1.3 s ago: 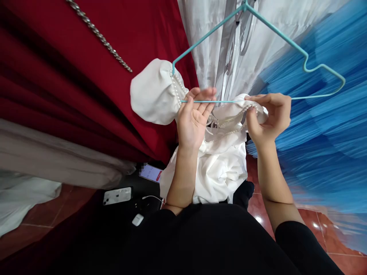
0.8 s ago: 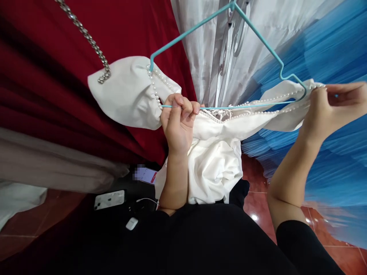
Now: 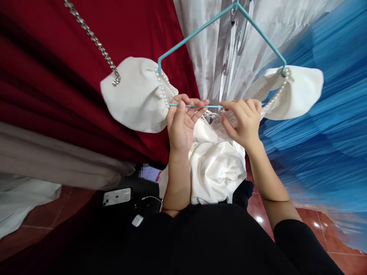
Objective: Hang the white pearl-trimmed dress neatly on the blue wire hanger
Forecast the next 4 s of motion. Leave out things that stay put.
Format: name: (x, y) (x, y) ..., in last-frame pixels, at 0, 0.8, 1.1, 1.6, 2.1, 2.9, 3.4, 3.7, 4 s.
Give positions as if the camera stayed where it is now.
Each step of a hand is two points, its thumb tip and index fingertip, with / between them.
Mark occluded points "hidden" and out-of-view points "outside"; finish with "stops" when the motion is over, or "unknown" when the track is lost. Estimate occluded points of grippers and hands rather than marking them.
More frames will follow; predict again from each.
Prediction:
white pearl-trimmed dress: (213, 149) (209, 145) (210, 147) (214, 146) (213, 146) (210, 152) (206, 154) (209, 153) (210, 152)
blue wire hanger: (229, 65) (234, 63) (226, 61) (221, 60) (217, 61) (232, 63) (236, 64) (241, 62) (237, 62)
left hand: (182, 96)/(191, 102) (125, 78)/(136, 75) (165, 105)/(170, 103) (180, 97)/(182, 99) (175, 98)/(179, 102) (177, 114)/(167, 113) (125, 80)/(122, 67) (160, 49)/(162, 46) (194, 101)/(209, 115)
right hand: (223, 113)/(219, 104) (234, 110)/(224, 102) (230, 108)/(220, 101) (266, 89)/(279, 70) (300, 78)/(299, 78) (237, 106)/(233, 105) (239, 109)/(235, 109) (237, 109)/(234, 109) (236, 108)/(231, 107)

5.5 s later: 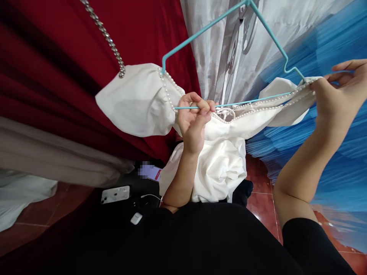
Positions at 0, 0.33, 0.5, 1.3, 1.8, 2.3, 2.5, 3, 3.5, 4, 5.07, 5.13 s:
white pearl-trimmed dress: (217, 145) (218, 145) (219, 145) (219, 148) (214, 147) (214, 148) (212, 146) (212, 151) (216, 154) (220, 149) (218, 153) (219, 153)
blue wire hanger: (232, 65) (236, 63) (235, 64) (232, 65) (234, 64) (235, 65) (235, 64) (227, 65) (226, 64) (220, 63) (232, 61) (236, 61)
left hand: (213, 108)/(198, 101) (208, 113)/(195, 100) (206, 113)/(194, 100) (207, 110)/(193, 98) (190, 112)/(198, 117) (177, 82)/(174, 68) (144, 73)/(154, 61) (178, 110)/(178, 101) (189, 100)/(190, 101) (186, 95)/(187, 98) (195, 98)/(196, 99) (198, 102)/(199, 100)

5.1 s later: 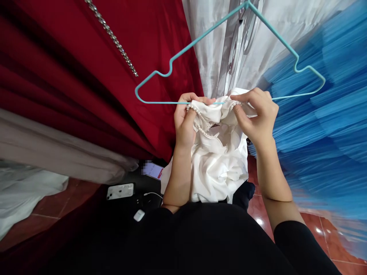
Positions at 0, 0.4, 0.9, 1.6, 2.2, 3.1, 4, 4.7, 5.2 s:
white pearl-trimmed dress: (218, 153) (208, 153) (212, 152) (216, 147) (218, 148) (209, 148) (208, 149) (212, 146) (216, 148)
blue wire hanger: (236, 61) (246, 63) (247, 63) (232, 63) (234, 65) (238, 64) (231, 67) (225, 66) (226, 64)
left hand: (198, 103)/(199, 101) (141, 107)/(136, 99) unknown
right hand: (237, 104)/(231, 100) (242, 105)/(238, 102) (244, 106)/(239, 103) (306, 106)/(309, 112) (306, 70)/(322, 67) (225, 112)/(218, 105) (225, 112)/(218, 106) unknown

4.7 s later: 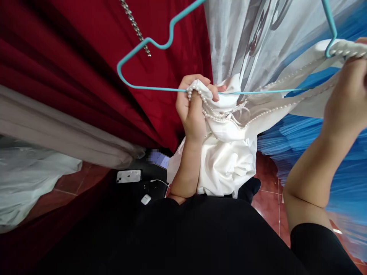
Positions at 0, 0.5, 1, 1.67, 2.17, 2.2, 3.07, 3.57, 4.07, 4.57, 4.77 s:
white pearl-trimmed dress: (225, 141) (228, 143) (229, 146) (218, 148) (214, 149) (214, 149) (217, 149) (223, 149) (218, 146) stops
blue wire hanger: (252, 42) (250, 42) (275, 38) (267, 47) (261, 51) (261, 51) (266, 48) (279, 43) (281, 36) stops
left hand: (199, 81)/(207, 85) (199, 77)/(205, 82) (217, 86)/(216, 88) (163, 141)/(161, 137) (161, 165)/(158, 164) unknown

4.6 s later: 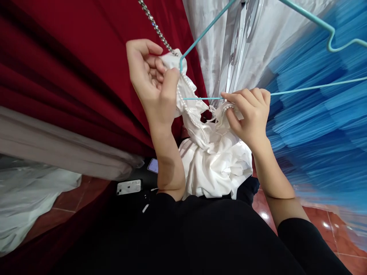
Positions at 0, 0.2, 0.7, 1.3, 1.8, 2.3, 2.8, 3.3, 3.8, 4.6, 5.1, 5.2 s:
white pearl-trimmed dress: (212, 149) (213, 149) (222, 150) (221, 139) (222, 141) (219, 144) (214, 143) (214, 146) (218, 143) (221, 144) (220, 145) (215, 145)
blue wire hanger: (258, 47) (257, 48) (255, 44) (226, 50) (232, 51) (237, 52) (249, 51) (233, 53) (227, 57) (226, 51) (245, 50) (246, 49)
left hand: (185, 57)/(170, 59) (187, 82)/(194, 96) (199, 90)/(200, 97) (184, 88)/(181, 95) (188, 89)/(183, 99) (216, 103)/(211, 96) unknown
right hand: (233, 106)/(221, 96) (231, 106)/(220, 96) (236, 110)/(229, 92) (329, 76)/(338, 72) (309, 62)/(304, 58) (228, 102)/(218, 93) (235, 110)/(224, 97) (229, 110)/(219, 95) (275, 90)/(303, 58) (251, 121)/(246, 118) (242, 97)/(237, 94) (243, 96)/(239, 94)

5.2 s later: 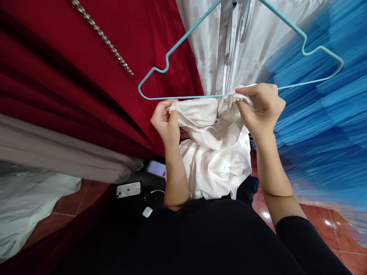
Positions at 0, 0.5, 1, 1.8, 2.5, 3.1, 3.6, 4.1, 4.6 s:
white pearl-trimmed dress: (212, 145) (210, 144) (213, 147) (220, 139) (217, 143) (211, 143) (209, 145) (212, 144) (216, 142)
blue wire hanger: (240, 50) (239, 51) (241, 48) (223, 53) (234, 54) (243, 50) (232, 56) (227, 65) (227, 56)
left hand: (176, 107)/(175, 103) (132, 66)/(122, 64) (197, 89)/(209, 102) (183, 88)/(185, 96) (191, 92)/(200, 98) (159, 82)/(163, 58) (174, 101)/(170, 94) (184, 94)/(191, 93) (178, 90)/(185, 94)
right hand: (239, 96)/(235, 95) (242, 98)/(235, 97) (240, 100)/(234, 98) (337, 73)/outside (223, 106)/(220, 103) (232, 107)/(224, 104) (230, 107)/(219, 102) unknown

